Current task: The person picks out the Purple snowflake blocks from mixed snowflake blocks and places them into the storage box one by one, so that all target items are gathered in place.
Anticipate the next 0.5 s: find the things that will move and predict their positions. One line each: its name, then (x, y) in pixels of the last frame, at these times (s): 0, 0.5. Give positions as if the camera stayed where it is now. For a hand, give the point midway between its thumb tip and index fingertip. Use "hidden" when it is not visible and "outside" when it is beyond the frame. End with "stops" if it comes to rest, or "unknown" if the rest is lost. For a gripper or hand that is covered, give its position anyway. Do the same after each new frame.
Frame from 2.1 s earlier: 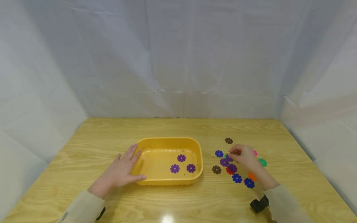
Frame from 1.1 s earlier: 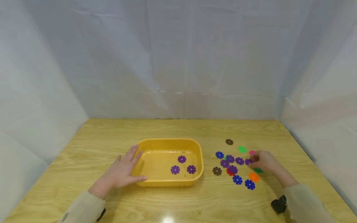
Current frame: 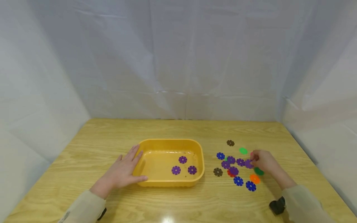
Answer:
purple snowflake block: (249, 164) (241, 159)
right hand: (244, 160) (236, 156)

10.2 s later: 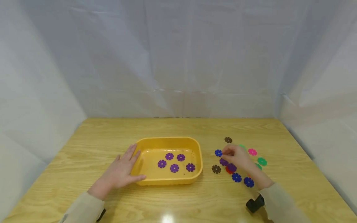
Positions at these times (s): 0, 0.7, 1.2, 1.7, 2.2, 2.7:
purple snowflake block: (231, 167) (231, 167) (232, 167) (231, 166) (230, 163) (218, 157)
right hand: (216, 154) (228, 162) (225, 165) (226, 164) (226, 159) (214, 153)

